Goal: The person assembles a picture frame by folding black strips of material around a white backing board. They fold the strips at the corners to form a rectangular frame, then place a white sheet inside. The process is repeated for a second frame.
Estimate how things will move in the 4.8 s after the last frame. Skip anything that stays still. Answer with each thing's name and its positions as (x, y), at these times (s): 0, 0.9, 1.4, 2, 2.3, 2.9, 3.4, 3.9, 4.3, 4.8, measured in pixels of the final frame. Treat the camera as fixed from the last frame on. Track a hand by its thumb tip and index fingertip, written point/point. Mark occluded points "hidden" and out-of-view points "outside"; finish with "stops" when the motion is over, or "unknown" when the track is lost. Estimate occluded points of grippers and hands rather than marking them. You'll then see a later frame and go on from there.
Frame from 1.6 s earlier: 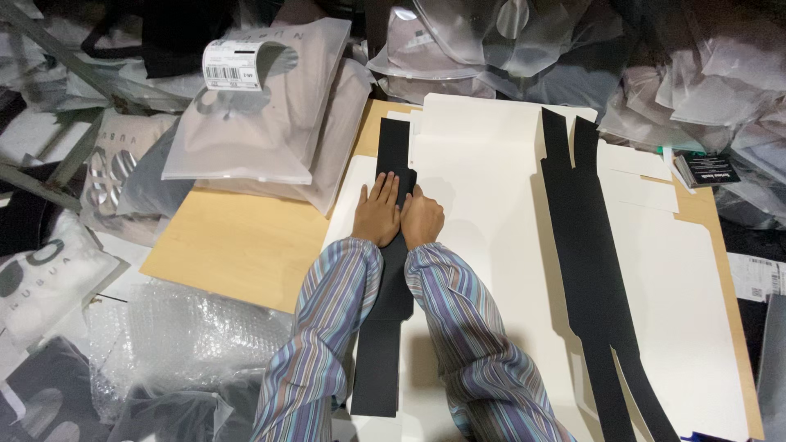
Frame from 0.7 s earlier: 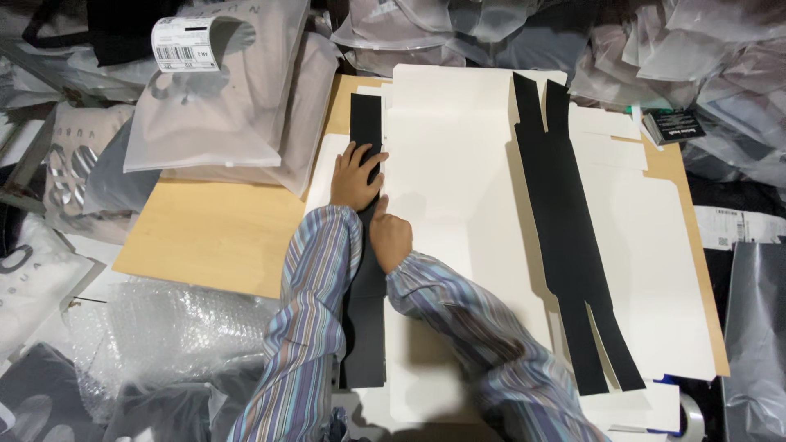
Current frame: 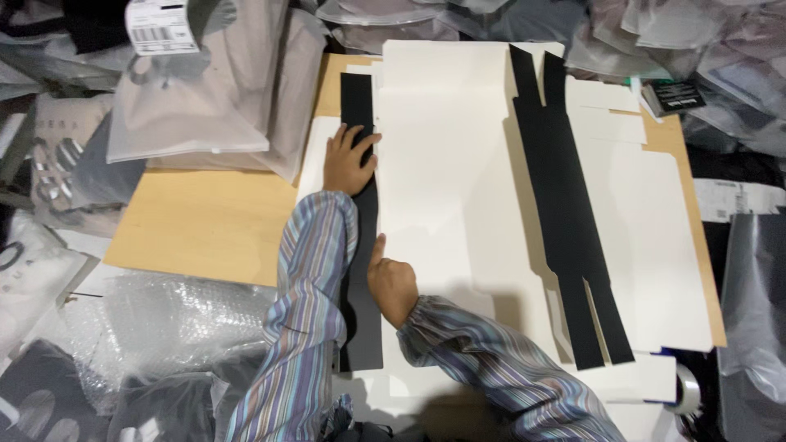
black and white folding cardboard box: (448, 209) (448, 222) (441, 215) (431, 221) (432, 218) (430, 219) (426, 226) (428, 223) (421, 220) (414, 215)
left hand: (374, 158)/(378, 136) (317, 189)/(338, 137) (590, 218)/(553, 201) (533, 268)/(539, 262) (558, 266)/(560, 272) (586, 239)/(585, 234) (558, 204)/(545, 189) (566, 203)/(545, 187) (566, 197)/(535, 166) (565, 209)/(554, 171)
right hand: (386, 271)/(387, 237) (656, 274)/(679, 219) (647, 253)/(620, 235) (543, 301)/(586, 253) (566, 271)/(593, 253) (602, 267)/(600, 275) (594, 232)/(601, 255) (599, 226)/(597, 250) (588, 192)/(591, 198) (584, 171)/(583, 184)

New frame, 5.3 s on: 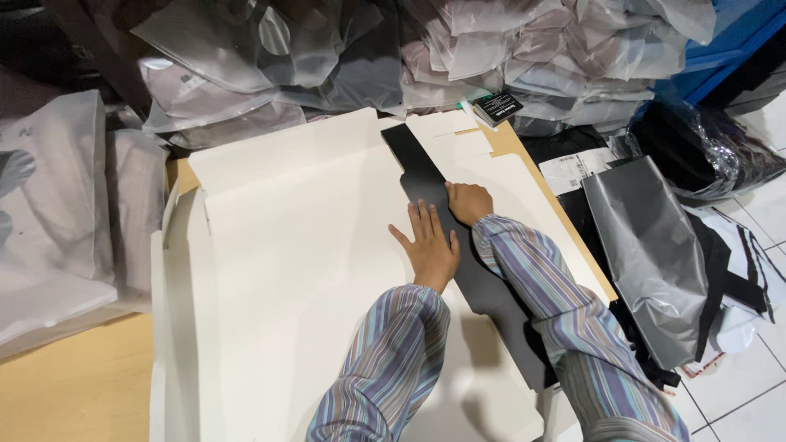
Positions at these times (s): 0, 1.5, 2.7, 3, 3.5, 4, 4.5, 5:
left hand: (452, 233)/(429, 207) (466, 244)/(472, 209) (394, 209)/(397, 198) (397, 210)/(399, 199) (402, 214)/(403, 200) (405, 215)/(409, 203) stops
right hand: (443, 176)/(451, 194) (477, 249)/(489, 250) (419, 204)/(437, 185) (422, 192)/(421, 192) (416, 180)/(417, 180) (443, 233)/(448, 228) (451, 250)/(461, 243) (465, 269)/(468, 265)

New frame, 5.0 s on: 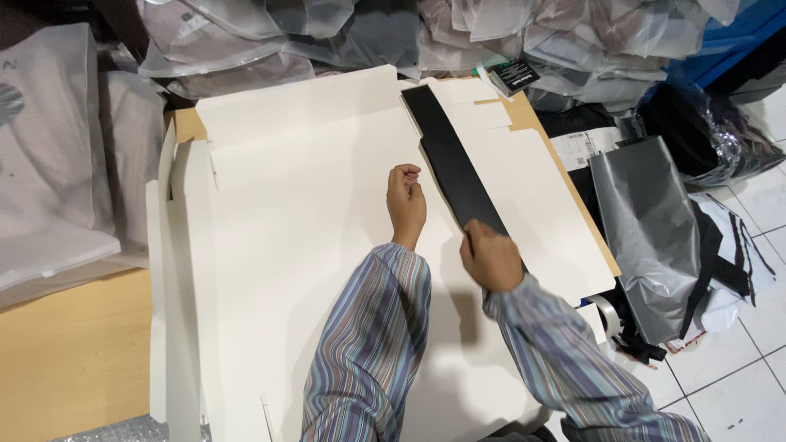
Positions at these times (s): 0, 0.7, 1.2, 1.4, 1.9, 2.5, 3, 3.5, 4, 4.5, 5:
black and white folding cardboard box: (332, 255) (350, 265) (361, 242) (366, 237) (371, 219) (365, 210) (367, 217) (368, 218) (361, 218) (365, 223) (362, 217)
left hand: (413, 184)/(418, 172) (388, 193)/(396, 190) (216, 409)/(202, 358) (241, 393)/(235, 349) (247, 335)/(232, 331) (297, 322)/(291, 308) (307, 367)/(313, 355) (272, 404)/(318, 368) outside/(312, 366) (306, 379)/(296, 372) (341, 379)/(321, 342)
right hand: (468, 238)/(472, 234) (523, 276)/(524, 247) (551, 259)/(533, 244) (544, 258)/(526, 240) (519, 227)/(536, 239) (509, 250)/(504, 246) (517, 278)/(511, 280) (537, 326)/(504, 294) (505, 303)/(494, 279) (517, 287)/(521, 278) (488, 305)/(481, 278)

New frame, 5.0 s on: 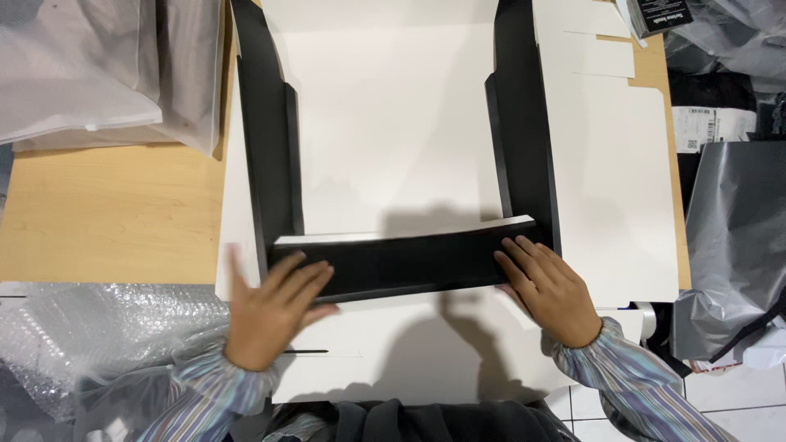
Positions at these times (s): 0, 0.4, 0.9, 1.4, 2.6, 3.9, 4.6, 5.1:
black and white folding cardboard box: (395, 153) (396, 152) (398, 155) (410, 152) (377, 178) (449, 232) (468, 180) (476, 177)
left hand: (335, 309)/(325, 270) (308, 285)/(311, 274) (315, 298)/(318, 290) (373, 319)/(381, 309) (424, 338)/(423, 335) (339, 389)/(356, 373) (413, 332)/(394, 328) (416, 356)/(396, 330)
right hand: (503, 282)/(506, 252) (514, 275)/(499, 255) (508, 286)/(474, 264) (427, 291)/(419, 285) (474, 315)/(461, 304) (566, 382)/(542, 356) (511, 247)/(515, 233) (482, 294)/(490, 283)

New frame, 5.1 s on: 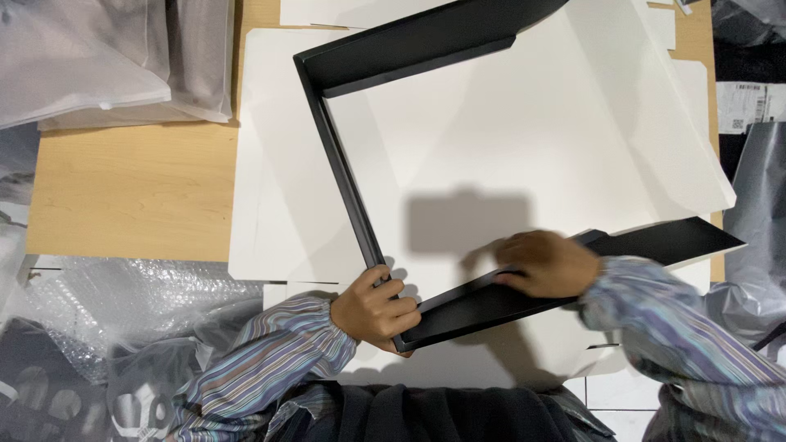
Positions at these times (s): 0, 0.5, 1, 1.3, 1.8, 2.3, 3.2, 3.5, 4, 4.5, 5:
black and white folding cardboard box: (491, 160) (484, 172) (479, 180) (477, 172) (468, 114) (428, 145) (457, 159) (459, 148) (455, 139) (456, 134) (460, 127)
left hand: (423, 340)/(404, 314) (422, 336)/(400, 317) (421, 332)/(399, 316) (423, 352)/(401, 326) (307, 210)/(313, 204) (416, 307)/(397, 272) (319, 221)/(337, 214) (338, 217)/(366, 204) (331, 209)/(351, 183) (343, 220)/(357, 210) (337, 214)/(355, 202)
right hand: (494, 282)/(502, 270) (421, 317)/(428, 307) (428, 321)/(439, 321) (426, 307)/(421, 297) (467, 264)/(471, 223) (539, 289)/(500, 223) (621, 328)/(581, 297) (597, 267)/(598, 246) (588, 217)/(619, 203) (581, 237)/(571, 223) (583, 292)/(579, 226)

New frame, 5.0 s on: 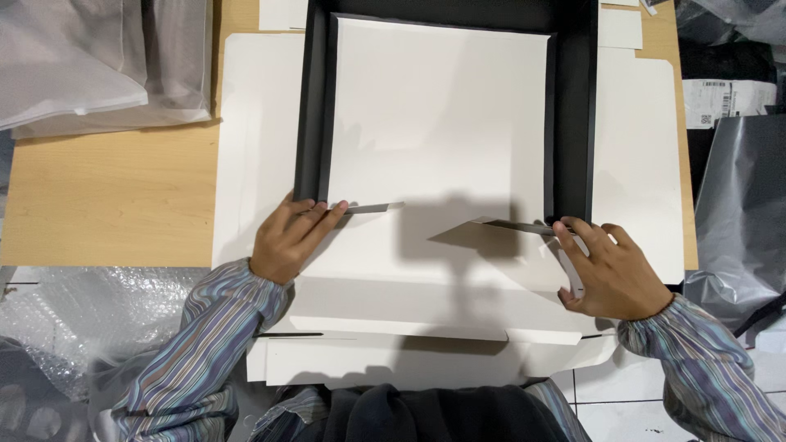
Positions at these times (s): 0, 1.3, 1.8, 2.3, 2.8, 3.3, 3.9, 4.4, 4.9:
black and white folding cardboard box: (442, 129) (437, 98) (439, 99) (439, 105) (420, 143) (423, 161) (414, 172) (414, 166) (441, 136)
left hand: (323, 217)/(341, 204) (323, 208)/(337, 186) (379, 219)/(382, 184) (339, 207)/(338, 211) (421, 288)/(406, 289) (303, 218)/(281, 221) (410, 320)/(405, 309) (423, 312)/(417, 308) (411, 313)/(409, 279)
right hand: (567, 287)/(560, 223) (560, 213)/(567, 193) (512, 227)/(522, 194) (523, 231)/(520, 213) (422, 284)/(433, 264) (458, 280)/(473, 274) (473, 294)/(464, 285) (461, 285)/(467, 285) (440, 278)/(446, 250)

